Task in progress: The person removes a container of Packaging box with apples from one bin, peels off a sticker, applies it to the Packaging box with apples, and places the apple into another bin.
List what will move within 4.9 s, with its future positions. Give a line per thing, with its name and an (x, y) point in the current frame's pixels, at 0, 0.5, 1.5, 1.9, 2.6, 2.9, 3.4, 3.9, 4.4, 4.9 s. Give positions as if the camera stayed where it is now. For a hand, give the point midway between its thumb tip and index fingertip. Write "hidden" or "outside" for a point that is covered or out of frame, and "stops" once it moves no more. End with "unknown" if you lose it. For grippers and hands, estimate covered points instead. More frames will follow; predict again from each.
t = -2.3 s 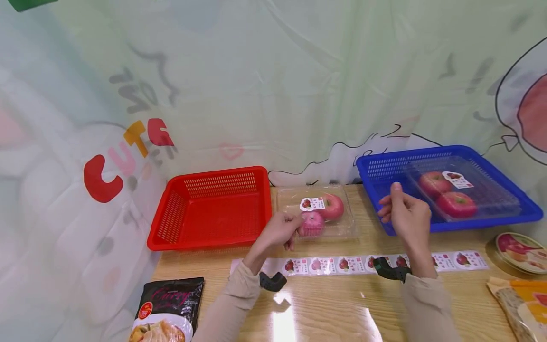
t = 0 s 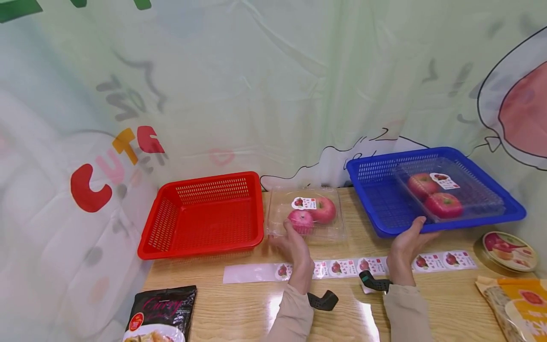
clear plastic box with two apples and a sticker: (306, 214) (304, 213) (328, 211) (343, 198) (380, 183) (388, 183) (402, 186) (407, 188) stops
left hand: (289, 226) (285, 223) (295, 206) (308, 189) (341, 169) (352, 165) (368, 164) (376, 163) (383, 167) (375, 172)

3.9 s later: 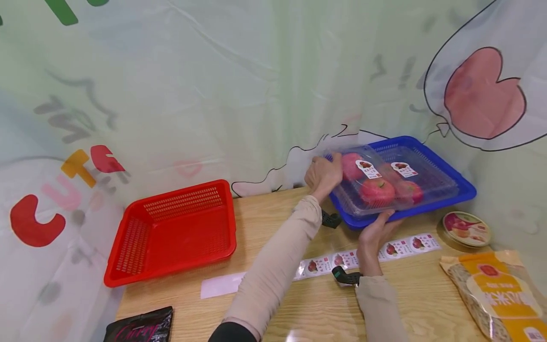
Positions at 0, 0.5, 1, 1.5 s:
left hand: (340, 159) (347, 162) (340, 168) (328, 169)

